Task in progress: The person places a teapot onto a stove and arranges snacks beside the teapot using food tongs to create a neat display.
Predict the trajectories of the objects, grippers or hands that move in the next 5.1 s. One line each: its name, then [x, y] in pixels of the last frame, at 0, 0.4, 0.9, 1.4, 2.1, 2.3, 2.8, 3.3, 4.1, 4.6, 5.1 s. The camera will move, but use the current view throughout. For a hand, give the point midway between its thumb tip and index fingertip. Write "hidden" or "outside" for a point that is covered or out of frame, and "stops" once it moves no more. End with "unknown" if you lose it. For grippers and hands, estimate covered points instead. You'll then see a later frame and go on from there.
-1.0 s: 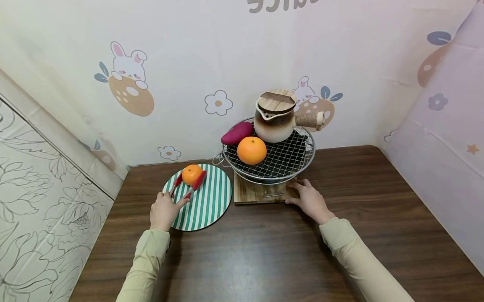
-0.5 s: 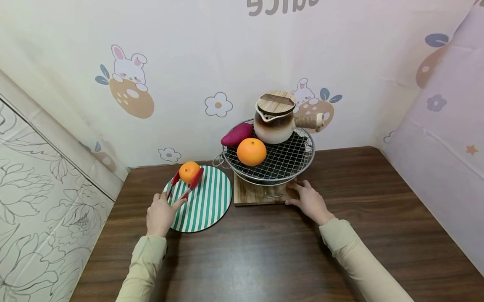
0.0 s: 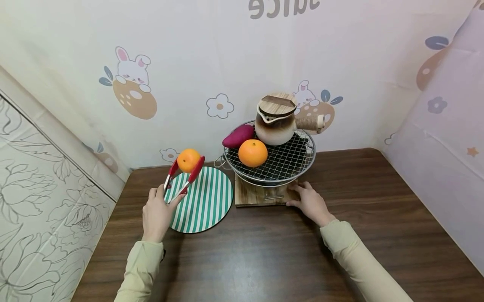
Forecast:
orange mandarin: [189, 160] [198, 153] [223, 146] [258, 146] [287, 155] [290, 156] stops
red-tipped metal food tongs: [178, 180] [185, 177] [204, 173] [234, 171] [262, 174] [265, 174] [271, 175] [273, 175] [273, 171] [239, 165] [199, 171]
left hand: [180, 191] [186, 186] [206, 182] [234, 180] [261, 180] [265, 180] [272, 181] [274, 179] [274, 178] [241, 171] [203, 178]

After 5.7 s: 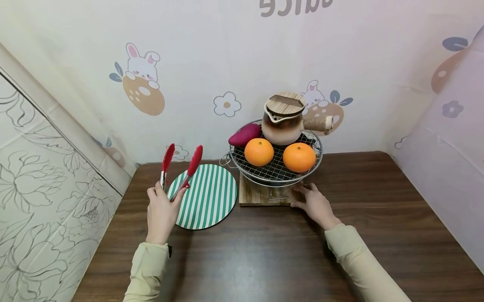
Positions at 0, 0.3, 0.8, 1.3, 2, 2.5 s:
red-tipped metal food tongs: [175, 178] [165, 184] [154, 190] [146, 195] stops
left hand: [177, 186] [167, 191] [158, 198] [150, 204] stops

